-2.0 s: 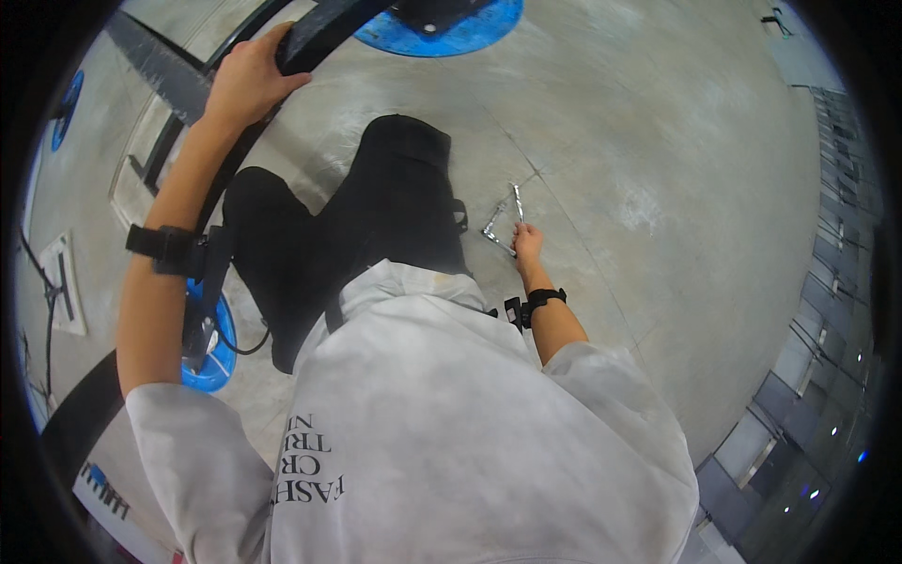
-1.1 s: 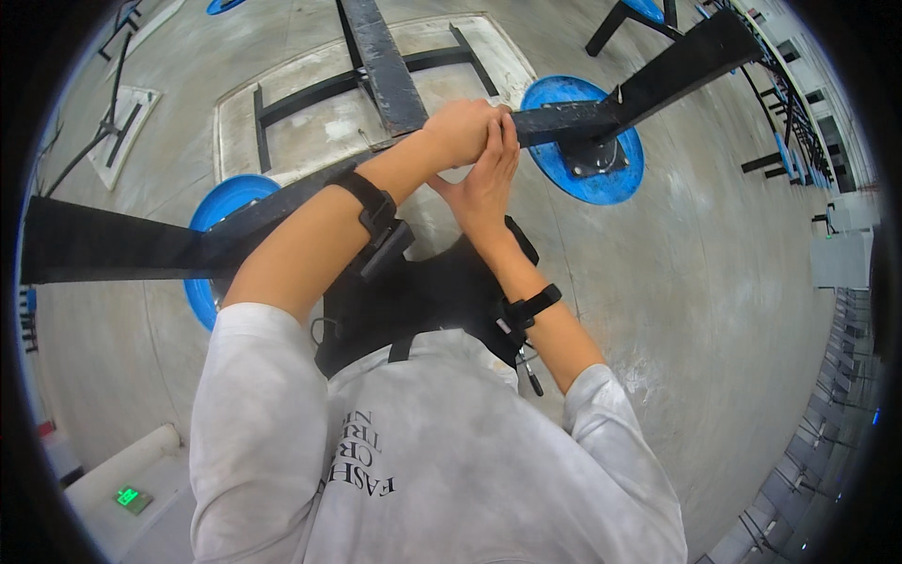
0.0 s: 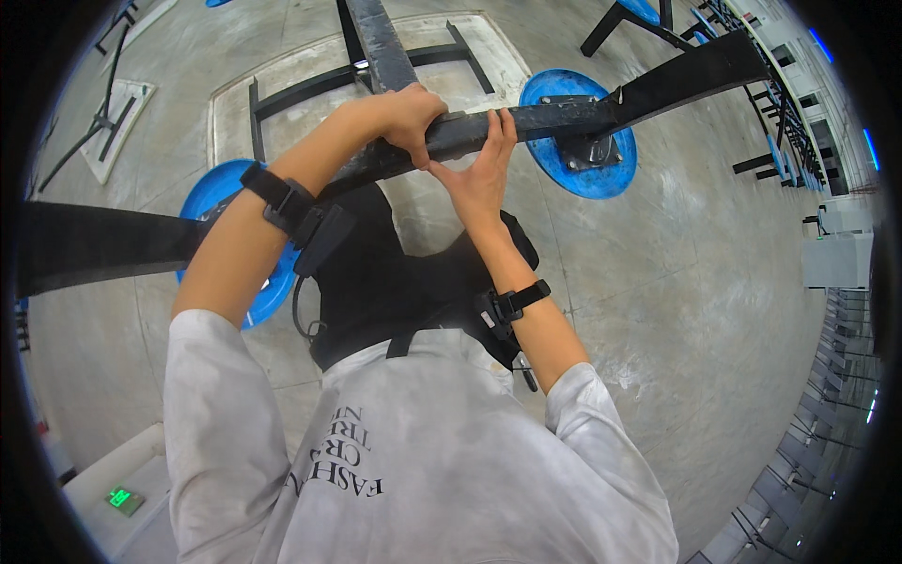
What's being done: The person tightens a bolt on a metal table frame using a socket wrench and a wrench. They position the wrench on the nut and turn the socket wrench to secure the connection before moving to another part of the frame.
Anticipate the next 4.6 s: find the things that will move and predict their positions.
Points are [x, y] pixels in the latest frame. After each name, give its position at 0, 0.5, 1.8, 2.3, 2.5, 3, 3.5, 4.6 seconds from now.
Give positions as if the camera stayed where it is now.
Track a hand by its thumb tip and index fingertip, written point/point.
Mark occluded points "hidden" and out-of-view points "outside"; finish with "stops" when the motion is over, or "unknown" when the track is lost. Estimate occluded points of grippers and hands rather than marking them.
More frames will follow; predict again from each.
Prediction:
right hand: [430, 164]/[495, 112] [436, 168]/[494, 119] [455, 154]/[458, 161] [456, 153]/[454, 160] [453, 154]/[452, 164] [454, 156]/[456, 163] [456, 155]/[457, 160] [454, 151]/[448, 156]

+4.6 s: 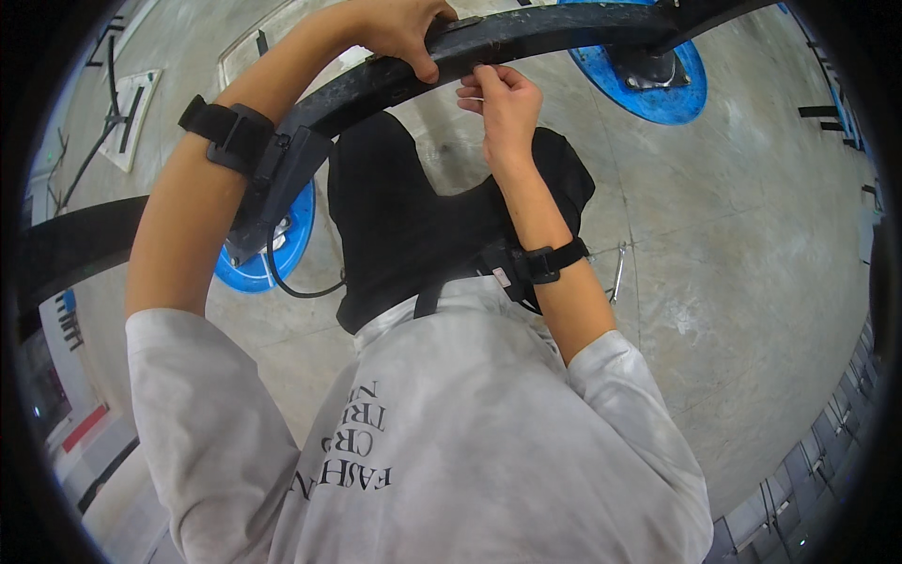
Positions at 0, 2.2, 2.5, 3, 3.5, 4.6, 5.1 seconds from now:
small metal nut: [475, 66] [443, 138] [443, 138] hidden hidden hidden hidden
left hand: [432, 75]/[432, 42] [428, 86]/[431, 15] [441, 95]/[450, 40] [412, 87]/[453, 30] [405, 82]/[441, 25] [425, 93]/[443, 52] [422, 93]/[443, 53]
right hand: [479, 68]/[474, 75] [451, 189]/[441, 195] [454, 188]/[454, 182] [437, 163]/[437, 162] [486, 125]/[484, 118] [436, 71]/[434, 73] [483, 115]/[475, 112]

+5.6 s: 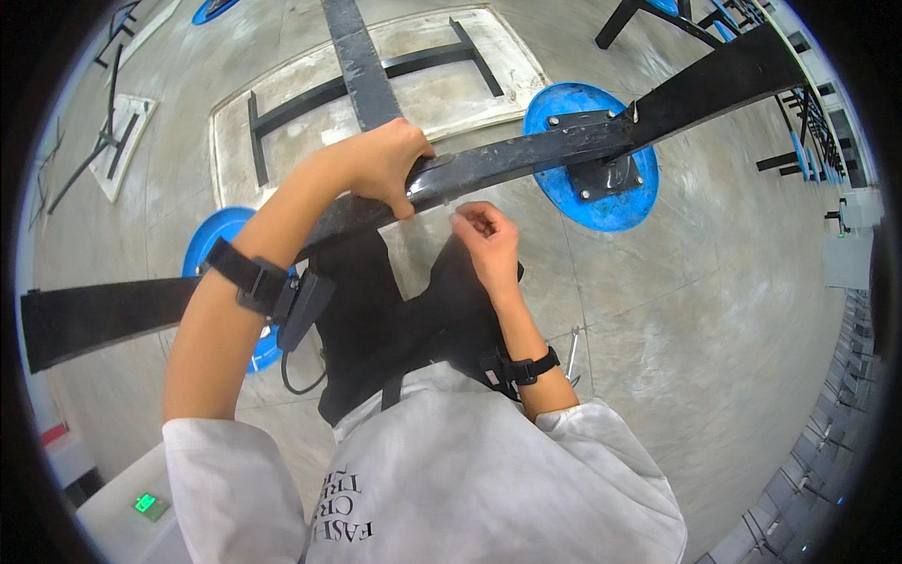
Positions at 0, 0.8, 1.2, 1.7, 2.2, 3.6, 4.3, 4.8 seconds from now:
black metal leg frame with two blue seats: [395, 195] [395, 195] [395, 195] [395, 195] [395, 195] [395, 195] [403, 195] [425, 254]
long metal bolt: hidden hidden [449, 144] [451, 115] hidden hidden hidden hidden
left hand: [403, 211]/[416, 170] [406, 206]/[426, 162] [410, 210]/[440, 120] [415, 211]/[435, 112] [412, 227]/[440, 156] [399, 213]/[423, 162] [327, 244]/[310, 204] [358, 284]/[347, 263]
right hand: [452, 221]/[456, 215] [460, 203]/[467, 204] [454, 138]/[461, 133] [457, 93]/[463, 104] [532, 246]/[526, 253] [516, 200]/[521, 155] [519, 178]/[510, 148] [513, 246]/[509, 223]

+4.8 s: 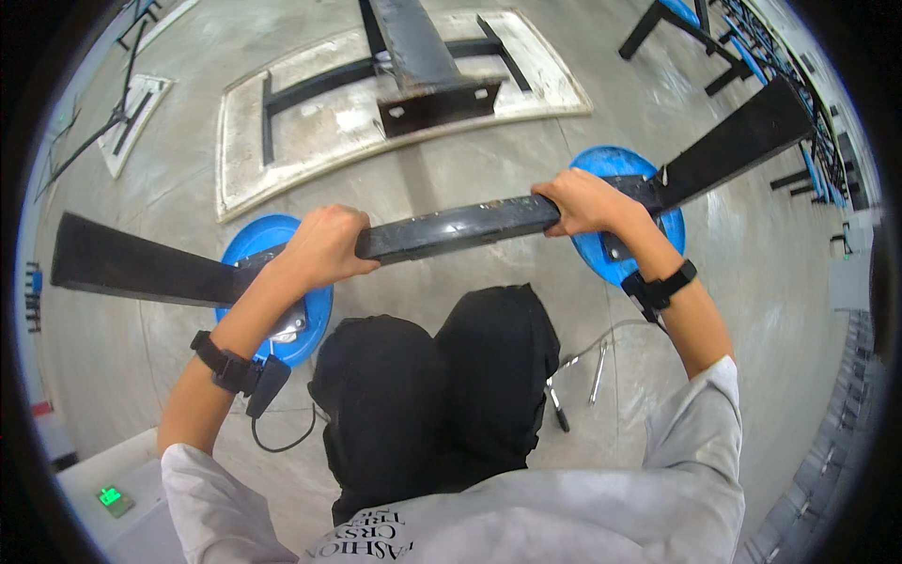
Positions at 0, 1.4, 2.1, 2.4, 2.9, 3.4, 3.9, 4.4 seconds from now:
chrome socket wrench with black handle: [552, 392] [563, 388] [559, 387] [597, 392] [599, 394] [614, 399] [627, 412] [611, 385]
silver combination wrench: [598, 372] [598, 372] [598, 372] [598, 372] [628, 377] [636, 376] [628, 383] [624, 371]
black metal leg frame with two blue seats: [454, 230] [475, 247] [475, 239] [487, 239] [445, 241] [436, 243] [440, 242] [441, 232]
left hand: [368, 266]/[357, 240] [381, 271]/[379, 246] [366, 269]/[367, 242] [328, 278]/[332, 252] [281, 282]/[290, 259] [292, 290]/[297, 270] [294, 297]/[298, 279] [278, 309]/[282, 292]
right hand: [552, 234]/[548, 208] [571, 403]/[582, 398] [562, 405]/[569, 395] [597, 403]/[613, 395] [600, 402]/[627, 395] [608, 402]/[615, 402] [611, 396]/[608, 408] [602, 387]/[604, 395]

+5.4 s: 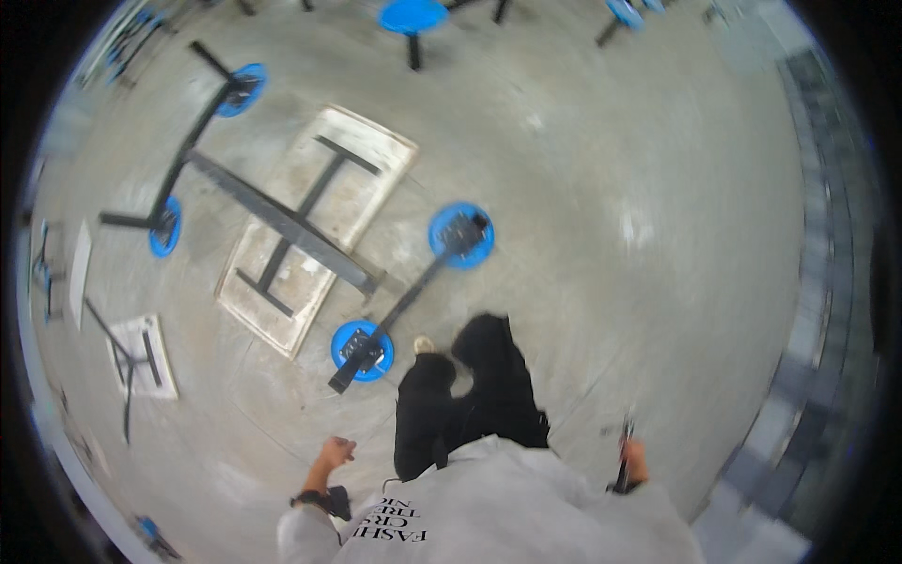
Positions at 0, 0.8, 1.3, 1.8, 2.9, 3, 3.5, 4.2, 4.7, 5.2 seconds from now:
chrome socket wrench with black handle: [626, 437] [641, 269] [484, 293] [274, 419] [249, 349] [187, 316] [84, 222] [114, 145] [117, 140] [129, 131]
silver combination wrench: [627, 426] hidden hidden [249, 453] [196, 349] [143, 319] [56, 209] [108, 114] [173, 82] [218, 108]
left hand: [354, 446]/[353, 452] [463, 387]/[465, 392] [450, 500]/[462, 499] [418, 527]/[425, 524] [131, 404]/[135, 406] [116, 382]/[119, 383] [77, 226]/[86, 224] [126, 119]/[128, 124] [185, 93]/[191, 96] [226, 120]/[224, 130]
right hand: [620, 436]/[620, 446] [641, 271]/[649, 274] [495, 301]/[506, 298] [287, 427]/[296, 423] [250, 356]/[257, 364] [189, 333]/[198, 338] [80, 230]/[86, 233] [105, 153]/[110, 155] [114, 136]/[123, 139] [128, 125]/[126, 124]

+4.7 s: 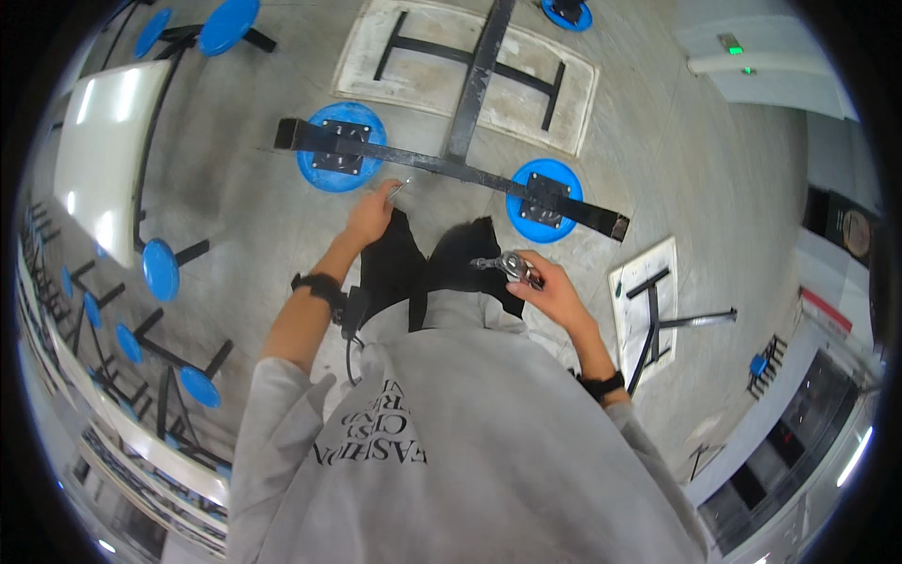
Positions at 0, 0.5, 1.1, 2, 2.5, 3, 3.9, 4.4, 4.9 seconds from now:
chrome socket wrench with black handle: [519, 269] [480, 288] [480, 285] [490, 276] [487, 271] [484, 270] [454, 242] [451, 216] [448, 213]
silver combination wrench: [393, 193] [408, 143] [414, 159] [413, 162] [413, 162] [413, 162] hidden hidden [414, 125]
left hand: [391, 208]/[398, 189] [416, 144]/[429, 144] [414, 162]/[431, 164] [406, 162]/[426, 169] [409, 162]/[426, 168] [415, 165]/[436, 169] [416, 174]/[439, 158] [420, 159]/[443, 150] [420, 155]/[445, 137]
right hand: [514, 284]/[512, 256] [473, 294]/[471, 306] [470, 289]/[469, 296] [480, 277]/[476, 281] [477, 272]/[473, 278] [474, 270]/[470, 275] [446, 240]/[450, 235] [442, 216]/[442, 208] [444, 214]/[442, 205]

